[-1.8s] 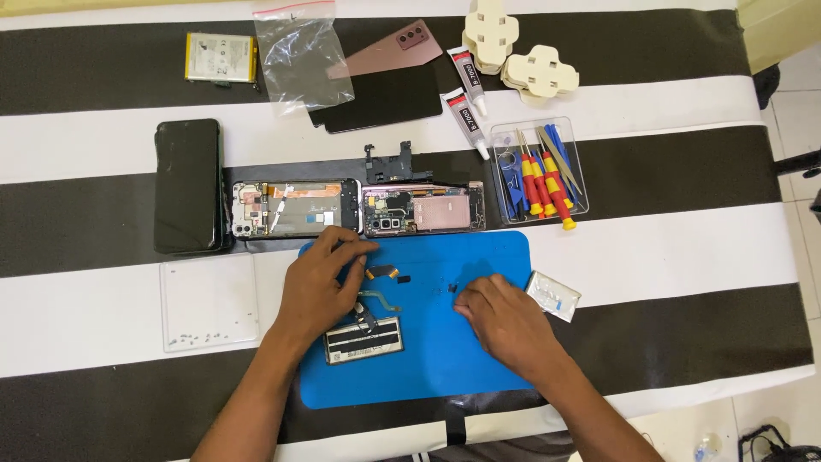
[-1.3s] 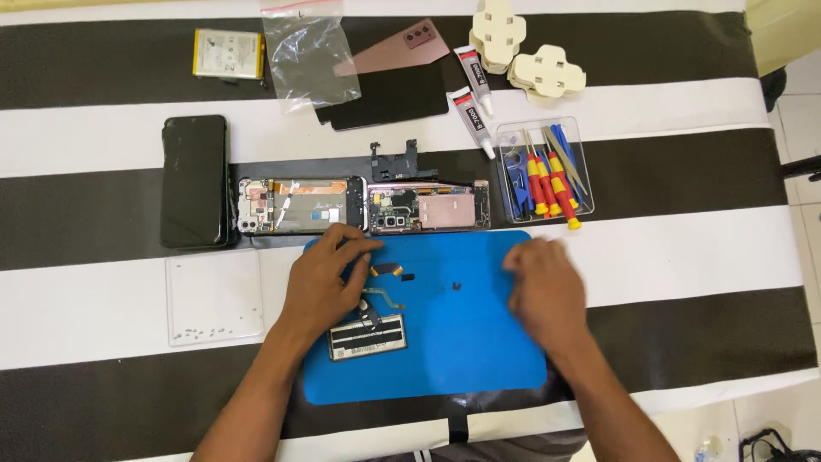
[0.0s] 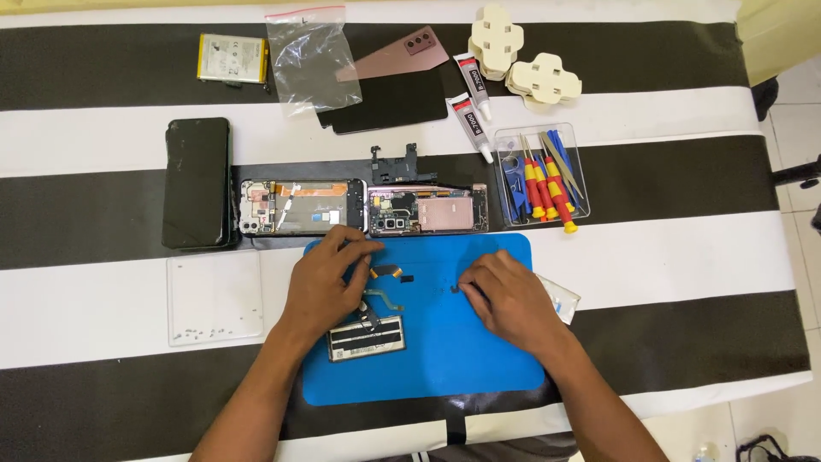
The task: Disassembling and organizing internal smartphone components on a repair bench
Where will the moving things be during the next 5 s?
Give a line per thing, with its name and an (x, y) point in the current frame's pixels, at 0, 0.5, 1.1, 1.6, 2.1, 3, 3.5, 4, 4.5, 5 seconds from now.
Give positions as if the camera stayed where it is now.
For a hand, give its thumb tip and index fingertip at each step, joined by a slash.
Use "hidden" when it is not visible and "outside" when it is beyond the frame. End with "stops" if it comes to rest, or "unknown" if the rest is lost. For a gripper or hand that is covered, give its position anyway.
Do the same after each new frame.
right hand: (460, 285)/(461, 285) (448, 285)/(453, 286) (502, 255)/(502, 254) (504, 251)/(504, 250) (512, 251)/(507, 246) (464, 284)/(445, 287) (455, 281)/(462, 288) (508, 253)/(509, 257) (466, 283)/(463, 279) (446, 291)/(451, 290)

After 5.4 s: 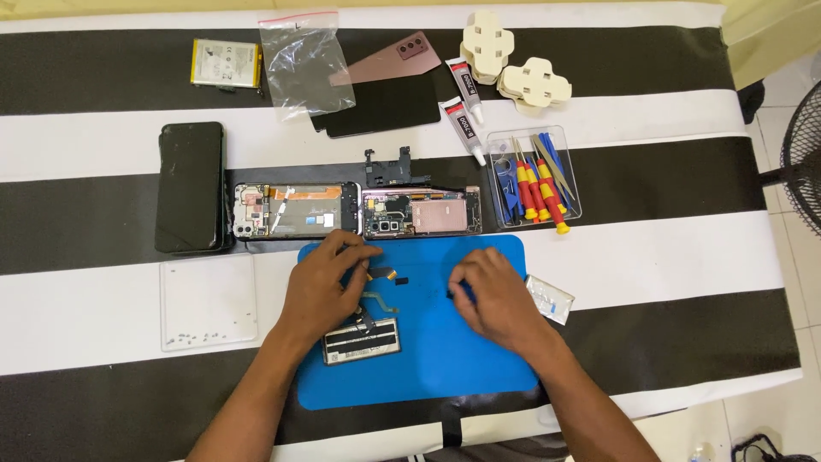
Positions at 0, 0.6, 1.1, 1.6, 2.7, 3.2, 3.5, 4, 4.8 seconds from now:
right hand: (453, 285)/(452, 285) (500, 254)/(497, 252) (489, 260)/(486, 258) (495, 254)/(493, 254) (480, 274)/(476, 279) (504, 246)/(500, 244) (513, 242)/(508, 239) (433, 298)/(440, 300) (439, 301)/(443, 300)

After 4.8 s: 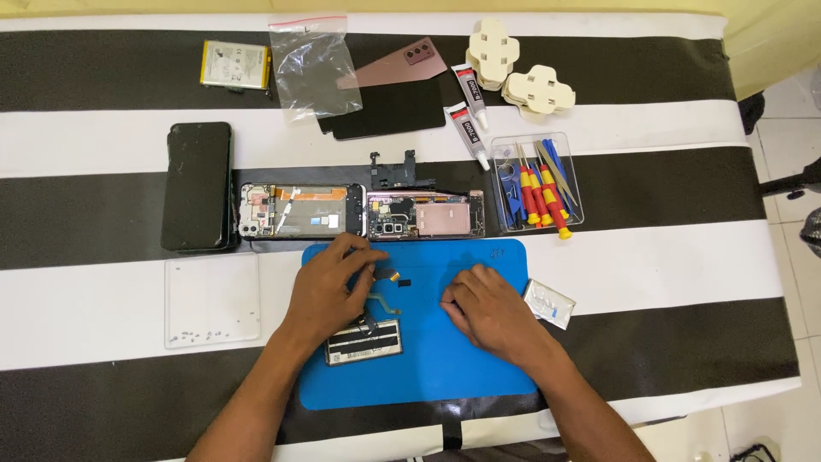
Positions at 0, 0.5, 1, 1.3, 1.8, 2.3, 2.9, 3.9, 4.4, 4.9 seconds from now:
black L-shaped speaker assembly: (368, 321) (368, 321) (368, 321) (368, 321) (368, 321) (368, 321) (368, 321) (368, 321) (355, 311) (332, 313)
left hand: (370, 266)/(383, 259) (369, 267)/(383, 262) (369, 267)/(383, 259) (368, 265)/(381, 259) (365, 265)/(381, 259) (365, 265)/(380, 259) (349, 255)/(369, 249) (317, 258)/(331, 242) (366, 320)/(348, 288) (343, 315)/(331, 303)
right hand: (441, 303)/(446, 303) (509, 252)/(511, 252) (471, 281)/(470, 278) (436, 302)/(436, 298) (430, 299)/(431, 296) (420, 285)/(423, 284) (431, 293)/(435, 297) (487, 268)/(494, 268) (407, 297)/(398, 283) (415, 292)/(411, 294)

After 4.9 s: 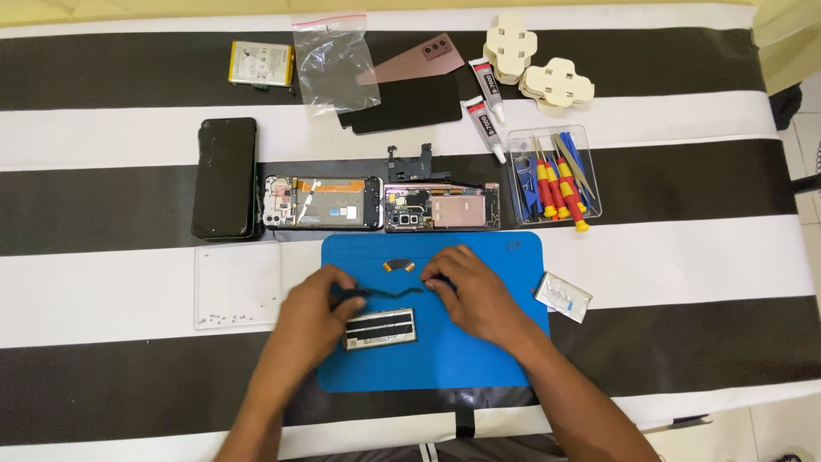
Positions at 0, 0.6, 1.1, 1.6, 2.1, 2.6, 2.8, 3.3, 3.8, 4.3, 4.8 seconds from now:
black L-shaped speaker assembly: (349, 295) (402, 268) (397, 272) (397, 276) (396, 262) (401, 271) stops
thin green flex cable: (391, 294) (409, 319) (405, 322) (405, 322) (404, 323) (402, 325) (401, 325) (403, 315) (406, 311) (414, 309) (416, 307)
left hand: (360, 302)/(349, 290) (408, 275)/(420, 268) (409, 278)/(414, 260) (413, 289)/(417, 263) (405, 263)/(409, 253) (412, 271)/(413, 253) (409, 273)/(416, 256) (413, 275)/(416, 249) (413, 279)/(420, 255) (414, 275)/(418, 252) (409, 273)/(420, 259)
right hand: (430, 281)/(426, 283) (433, 281)/(430, 277) (423, 288)/(423, 286) (424, 291)/(421, 279) (428, 280)/(424, 275) (427, 273)/(427, 278) (428, 281)/(422, 272) (436, 271)/(433, 260) (435, 275)/(433, 263) (436, 276)/(433, 278) (437, 277)/(436, 277)

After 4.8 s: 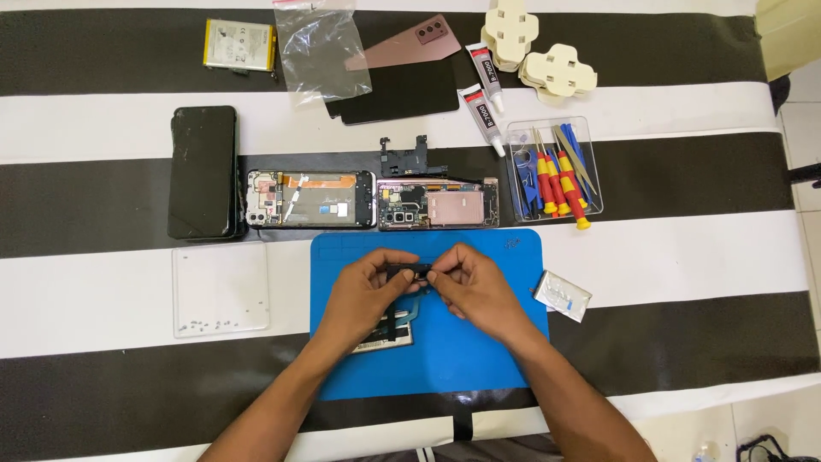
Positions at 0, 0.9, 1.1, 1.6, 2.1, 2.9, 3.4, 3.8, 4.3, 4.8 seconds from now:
black L-shaped speaker assembly: (402, 271) (406, 278) (381, 261) (406, 268) (462, 315) (464, 329) stops
thin green flex cable: (413, 312) (407, 318) (407, 318) (407, 318) (407, 318) (404, 320) (417, 287) (427, 261) (433, 261) (433, 261)
small black rectangular piece: (426, 268) (450, 261) (455, 287) stops
left hand: (406, 275)/(416, 260) (401, 261)/(400, 243) (360, 245)/(356, 215) (386, 265)/(382, 230) (381, 242)/(379, 205) (395, 234)/(401, 171) (375, 272)/(382, 239) (383, 265)/(391, 246) (392, 236)/(397, 174) (394, 235)/(397, 172)
right hand: (435, 278)/(434, 277) (462, 265)/(456, 266) (467, 283)/(461, 280) (460, 280)/(451, 258) (507, 307)/(500, 316) (424, 315)/(414, 299) (455, 279)/(448, 277) (457, 263)/(449, 253) (480, 233)/(475, 212) (475, 231)/(470, 224)

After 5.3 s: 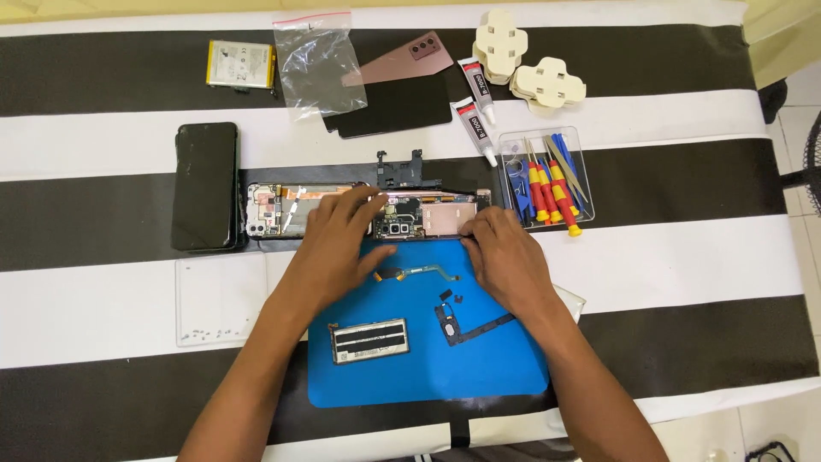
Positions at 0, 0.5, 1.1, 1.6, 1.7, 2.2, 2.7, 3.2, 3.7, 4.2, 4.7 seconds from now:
opened pink phone chassis: (432, 216) (432, 216) (432, 216) (432, 216) (432, 216) (432, 216) (432, 216) (432, 216) (435, 216) (431, 218) (418, 240)
thin green flex cable: (428, 269) (417, 276) (416, 274) (429, 259) (430, 259) (430, 256) (462, 223) (488, 208) (484, 212) (482, 213) (502, 208)
left hand: (388, 249)/(388, 199) (352, 330)/(329, 284) (356, 352)/(344, 314) (403, 263)/(417, 262) (411, 252)/(424, 252) (411, 264)/(412, 259) (395, 236)/(398, 215) (399, 245)/(404, 187) (399, 247)/(411, 187) (402, 251)/(410, 191) (387, 276)/(388, 213)
right hand: (466, 239)/(466, 233) (428, 279)/(430, 272) (428, 276)/(424, 268) (444, 263)/(439, 257) (449, 258)/(443, 254) (448, 254)/(444, 258) (486, 229)/(481, 216) (511, 218)/(505, 208) (505, 220)/(500, 212) (505, 220)/(499, 213) (523, 215)/(517, 207)

